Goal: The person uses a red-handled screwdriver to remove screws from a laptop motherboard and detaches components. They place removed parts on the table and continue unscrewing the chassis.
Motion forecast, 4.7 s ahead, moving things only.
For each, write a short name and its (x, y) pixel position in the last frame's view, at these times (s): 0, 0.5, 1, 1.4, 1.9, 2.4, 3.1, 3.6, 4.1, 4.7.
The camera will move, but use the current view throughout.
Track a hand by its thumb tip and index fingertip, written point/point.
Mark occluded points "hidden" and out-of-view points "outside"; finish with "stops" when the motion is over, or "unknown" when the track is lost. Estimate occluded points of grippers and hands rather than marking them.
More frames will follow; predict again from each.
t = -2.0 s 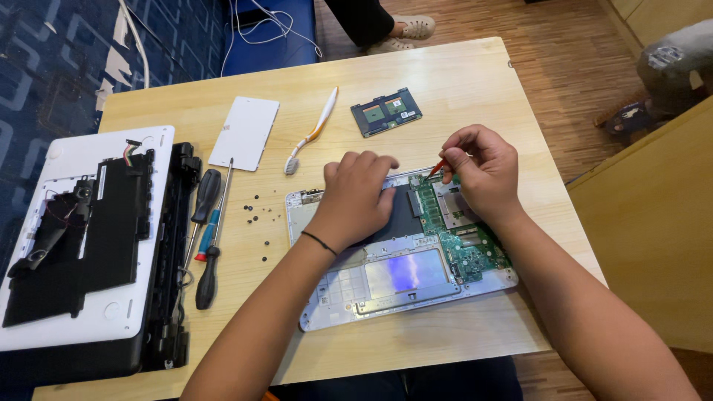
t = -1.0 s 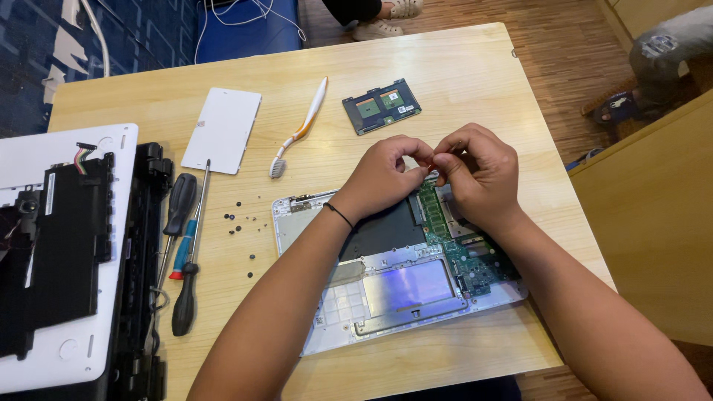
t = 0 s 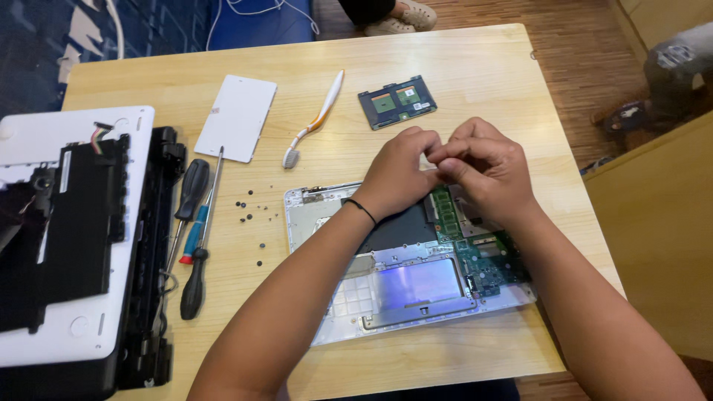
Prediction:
small red screwdriver: (448, 165) (449, 165) (453, 159) (449, 161) (451, 157) (446, 159) (476, 141) (497, 149) stops
left hand: (450, 176)/(436, 162) (455, 175)/(455, 159) (445, 165)/(453, 161) (446, 168)/(447, 165) (445, 167)/(447, 163) (448, 172)/(444, 160) (436, 162)/(440, 159) (348, 164)/(366, 167) (324, 158)/(332, 160) (319, 146)/(331, 138)
right hand: (440, 157)/(436, 152) (450, 153)/(446, 148) (458, 148)/(455, 130) (449, 151)/(443, 141) (455, 148)/(450, 140) (452, 150)/(447, 143) (495, 122)/(496, 120) (507, 130)/(511, 130) (510, 127)/(516, 132) (503, 128)/(510, 133)

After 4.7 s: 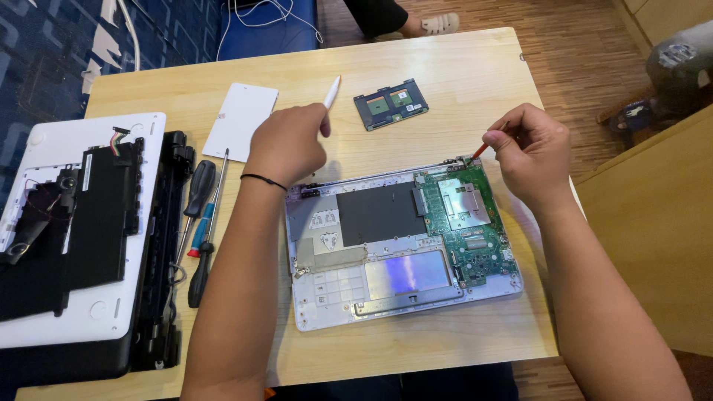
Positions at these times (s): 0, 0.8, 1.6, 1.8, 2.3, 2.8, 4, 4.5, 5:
small red screwdriver: (481, 149) (486, 150) (477, 146) (483, 141) (481, 140) (490, 137) (468, 161) stops
left hand: (316, 146)/(327, 138) (489, 162)/(487, 145) (485, 162)/(475, 151) (479, 157)/(481, 148) (483, 159)/(476, 148) (464, 155)/(471, 149) (298, 183)/(301, 184) (304, 182)/(308, 177) (317, 181)/(315, 175)
right hand: (488, 126)/(495, 130) (486, 131)/(481, 121) (481, 139)/(477, 133) (491, 131)/(488, 125) (487, 136)/(483, 124) (512, 116)/(514, 112) (476, 132)/(477, 134) stops

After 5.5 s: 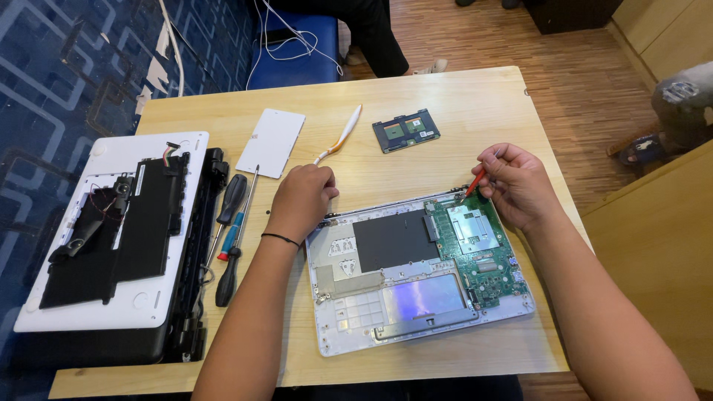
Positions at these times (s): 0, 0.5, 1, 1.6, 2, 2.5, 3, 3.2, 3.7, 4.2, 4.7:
small red screwdriver: (476, 180) (474, 181) (475, 184) (478, 186) (477, 218) (463, 317) (460, 323) stops
laptop chassis with green motherboard: (417, 270) (417, 270) (417, 270) (417, 270) (396, 274) (385, 279) stops
left hand: (332, 190)/(329, 192) (326, 189)/(319, 190) (364, 203)/(362, 203) (376, 205)/(372, 202) (424, 264)/(428, 236) (441, 339)/(441, 293) (444, 340)/(441, 295) (446, 341)/(443, 296) (459, 326)/(443, 315) (456, 333)/(443, 324) (463, 334)/(450, 321)
right hand: (484, 155)/(483, 156) (484, 156)/(483, 157) (484, 154)/(486, 159) (495, 159)/(498, 164) (489, 189)/(496, 194) (464, 305)/(467, 304) (454, 319)/(462, 315) (457, 323)/(462, 319) (458, 333)/(438, 336) (450, 343)/(452, 324) (466, 332)/(454, 344)

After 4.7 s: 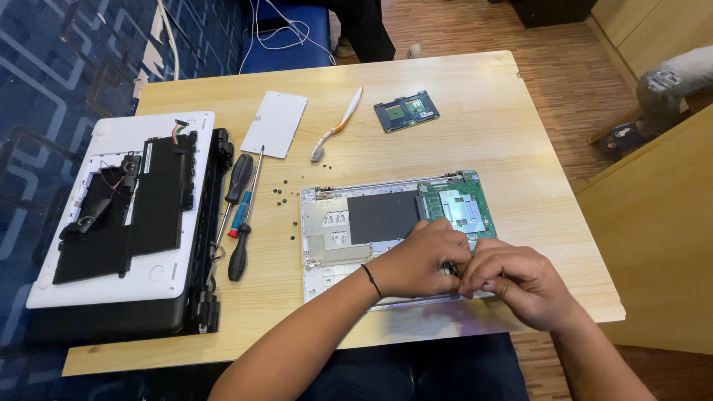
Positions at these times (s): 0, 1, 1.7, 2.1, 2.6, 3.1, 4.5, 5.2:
small red screwdriver: (470, 282) (471, 277) (468, 232) (473, 233) (487, 245) stops
laptop chassis with green motherboard: (398, 241) (398, 241) (396, 214) (409, 218) (409, 218) (420, 223) stops
left hand: (473, 293)/(459, 282) (449, 309)/(469, 233) (447, 268)/(457, 204) (317, 169)/(329, 149) (308, 172)/(319, 173) (386, 190)/(359, 161) (279, 188)/(317, 167) (307, 197)/(307, 168)
right hand: (482, 280)/(471, 293) (474, 278)/(482, 281) (477, 227)/(484, 223) (484, 231)/(491, 228) (495, 243)/(501, 243) (494, 241)/(503, 241) (496, 237)/(499, 238) (497, 235)/(497, 236)

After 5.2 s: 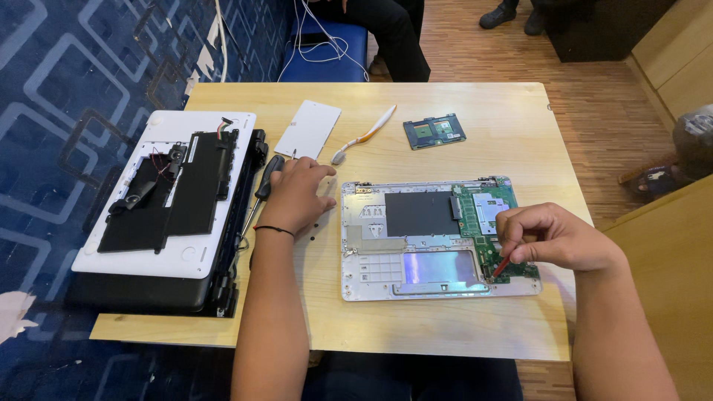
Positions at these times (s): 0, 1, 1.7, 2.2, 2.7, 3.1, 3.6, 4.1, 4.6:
small red screwdriver: (502, 264) (502, 265) (494, 234) (491, 220) (493, 215) (499, 212) (488, 205) (492, 207) (503, 198)
laptop chassis with green motherboard: (437, 237) (437, 237) (435, 209) (433, 193) stops
left hand: (331, 202)/(334, 175) (347, 193)/(339, 182) (448, 270)/(448, 224) (464, 219)/(479, 185) (502, 236)/(506, 171) (496, 226)/(506, 152) (496, 222)/(490, 189) (503, 220)/(481, 212) (481, 222)/(480, 217)
right hand: (513, 258)/(513, 259) (512, 256)/(512, 257) (497, 220)/(500, 216) (489, 218)/(495, 214) (498, 210)/(487, 212) (500, 203)/(487, 187) (493, 205)/(489, 199) (493, 206)/(491, 200) (509, 187)/(513, 181)

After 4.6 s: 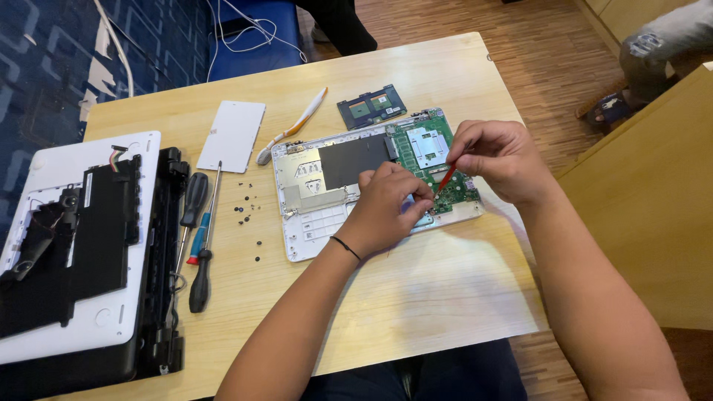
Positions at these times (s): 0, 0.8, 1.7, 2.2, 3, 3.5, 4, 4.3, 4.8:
small red screwdriver: (447, 177) (469, 140) (467, 138) (465, 142) (464, 134) stops
left hand: (431, 206)/(428, 201) (260, 220)/(268, 216) (259, 223)/(266, 218) (315, 207)/(327, 198) (463, 149)/(465, 145) (466, 146)/(464, 141) (469, 148)/(466, 136) (467, 145)/(460, 138) (463, 145)/(463, 139)
right hand: (451, 164)/(453, 156) (475, 119)/(479, 120) (471, 119)/(476, 120) (466, 123)/(472, 124) (471, 132)/(460, 127) (469, 122)/(469, 110) stops

